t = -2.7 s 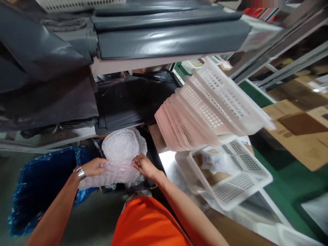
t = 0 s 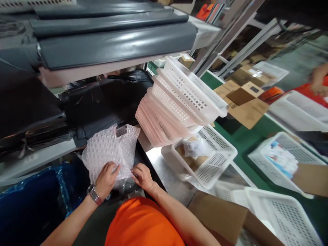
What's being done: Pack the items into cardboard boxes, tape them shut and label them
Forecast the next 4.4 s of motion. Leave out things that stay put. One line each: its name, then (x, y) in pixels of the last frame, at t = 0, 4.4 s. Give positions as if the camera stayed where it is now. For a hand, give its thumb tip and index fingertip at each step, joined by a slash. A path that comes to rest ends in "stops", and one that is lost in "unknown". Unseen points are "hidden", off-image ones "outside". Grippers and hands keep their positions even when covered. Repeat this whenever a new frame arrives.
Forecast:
bubble wrap sheet: (109, 156) (234, 233)
right hand: (130, 175)/(130, 172) outside

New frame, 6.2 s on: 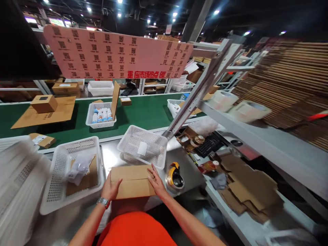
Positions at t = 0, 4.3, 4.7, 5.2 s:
brown cardboard box: (132, 184) (141, 191) (140, 189) (138, 186)
yellow tape dispenser: (175, 178) (168, 195) (181, 207) (149, 211)
left hand: (122, 178)/(116, 170) (125, 173)/(121, 185) unknown
right hand: (148, 179)/(146, 171) (172, 206)/(166, 199) (184, 210)/(178, 197) (153, 238)/(149, 212)

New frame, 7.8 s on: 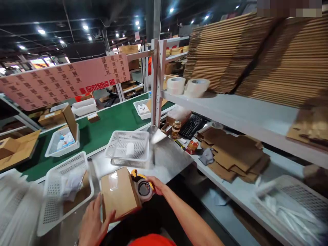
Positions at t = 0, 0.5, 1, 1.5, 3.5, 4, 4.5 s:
brown cardboard box: (120, 194) (115, 189) (119, 185) (122, 178) (125, 183) (118, 185) (118, 185)
yellow tape dispenser: (143, 186) (155, 197) (158, 211) (138, 214) (163, 166) stops
white shipping label: (130, 148) (130, 148) (130, 148) (130, 148) (129, 149) (138, 174) (142, 186)
left hand: (115, 208)/(111, 191) (136, 182)/(133, 177) (135, 188)/(136, 176) (133, 156)/(128, 156) (122, 187)/(117, 177) (140, 176)/(141, 176) (150, 201)/(151, 203)
right hand: (144, 179)/(141, 179) (153, 191)/(149, 187) (156, 200)/(151, 195) (135, 211)/(131, 207) (128, 146)/(130, 147) (142, 171)/(141, 172) (150, 197)/(148, 200)

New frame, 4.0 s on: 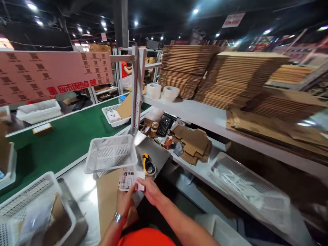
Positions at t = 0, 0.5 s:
white shipping label: (131, 181) (138, 193)
left hand: (137, 183)/(136, 183) (151, 205)/(150, 207)
right hand: (138, 177)/(135, 179) (153, 201)/(149, 205)

